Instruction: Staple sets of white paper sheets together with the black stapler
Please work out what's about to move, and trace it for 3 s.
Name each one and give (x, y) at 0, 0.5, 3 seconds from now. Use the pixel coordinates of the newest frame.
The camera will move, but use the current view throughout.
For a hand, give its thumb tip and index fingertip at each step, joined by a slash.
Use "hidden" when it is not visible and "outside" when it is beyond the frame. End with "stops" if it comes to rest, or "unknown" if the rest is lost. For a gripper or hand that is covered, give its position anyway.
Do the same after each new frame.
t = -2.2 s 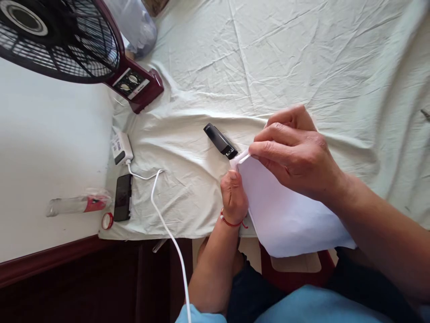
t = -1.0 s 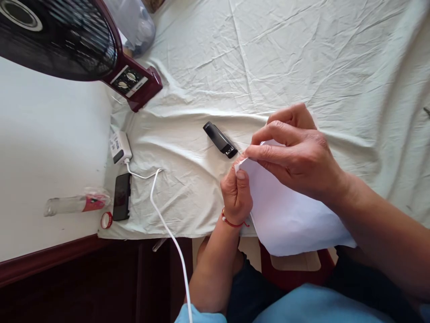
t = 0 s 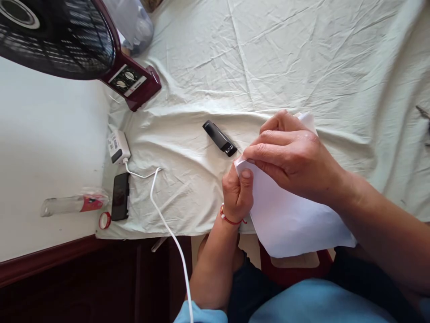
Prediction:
stack of white paper sheets: (293, 203) (283, 184) (289, 187)
left hand: (245, 171)/(256, 161) (213, 154)/(226, 150) (234, 176)/(233, 185)
right hand: (252, 155)/(248, 164) (266, 149)/(263, 105) (293, 155)/(290, 155)

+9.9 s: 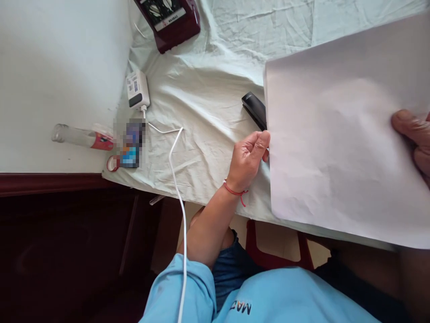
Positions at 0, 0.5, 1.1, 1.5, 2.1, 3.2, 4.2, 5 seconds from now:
stack of white paper sheets: (349, 136) (321, 149) (327, 145) (329, 144) (319, 143) (325, 143) (322, 151) (324, 151)
left hand: (269, 129)/(270, 152) (272, 133)/(267, 141) (261, 128)/(263, 136) (256, 129)/(260, 138) (257, 130)/(261, 140) (261, 131)/(258, 150) (263, 133)/(259, 152) (266, 134)/(258, 153)

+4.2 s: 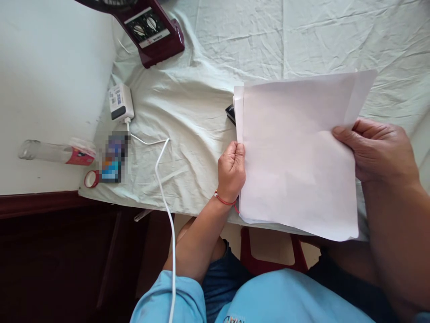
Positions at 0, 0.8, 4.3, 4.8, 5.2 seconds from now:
stack of white paper sheets: (299, 155) (300, 155) (311, 176) (317, 117) (336, 128)
left hand: (245, 141)/(244, 158) (247, 142)/(243, 160) (247, 162)/(254, 147) (245, 144)/(252, 140) (250, 155)/(246, 157)
right hand: (330, 131)/(331, 129) (336, 127)/(343, 129) (362, 165)/(351, 151) (371, 140)/(388, 127) (360, 145)/(377, 132)

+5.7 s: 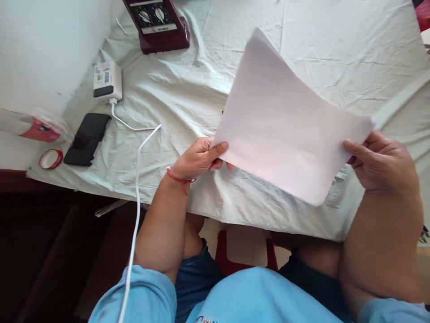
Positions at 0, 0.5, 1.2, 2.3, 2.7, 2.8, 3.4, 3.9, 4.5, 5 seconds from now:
stack of white paper sheets: (286, 126) (287, 190) (284, 189) (282, 198) (290, 205) (292, 205) (294, 194) (304, 179) (291, 161) (283, 159)
left hand: (238, 146)/(229, 162) (251, 171)/(233, 176) (236, 133)/(234, 128) (234, 144)/(241, 121) (234, 144)/(239, 116) (234, 144)/(239, 115) (229, 143)/(249, 130) (231, 140)/(245, 122) (258, 155)/(247, 167) (243, 144)/(241, 153)
right hand: (338, 144)/(342, 133) (313, 160)/(306, 158) (303, 162)/(303, 160) (298, 163)/(298, 164) (302, 159)/(309, 164) (303, 159)/(312, 164) (307, 155)/(315, 159) (327, 146)/(326, 143) (322, 139)/(322, 136) (312, 144)/(315, 140)

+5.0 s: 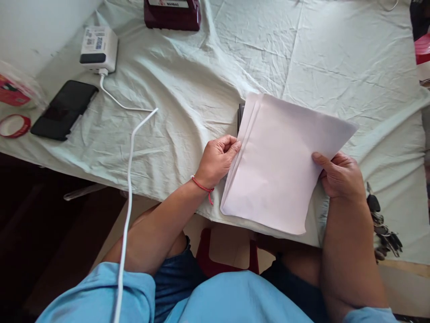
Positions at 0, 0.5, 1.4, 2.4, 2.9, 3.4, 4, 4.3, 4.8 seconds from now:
right hand: (312, 153)/(315, 149) (312, 153)/(318, 151) (313, 154)/(318, 151) (315, 154)/(324, 159) (315, 154)/(321, 154) (321, 150)/(327, 152) (318, 148)/(325, 153) (316, 150)/(324, 154) (312, 152)/(319, 158)

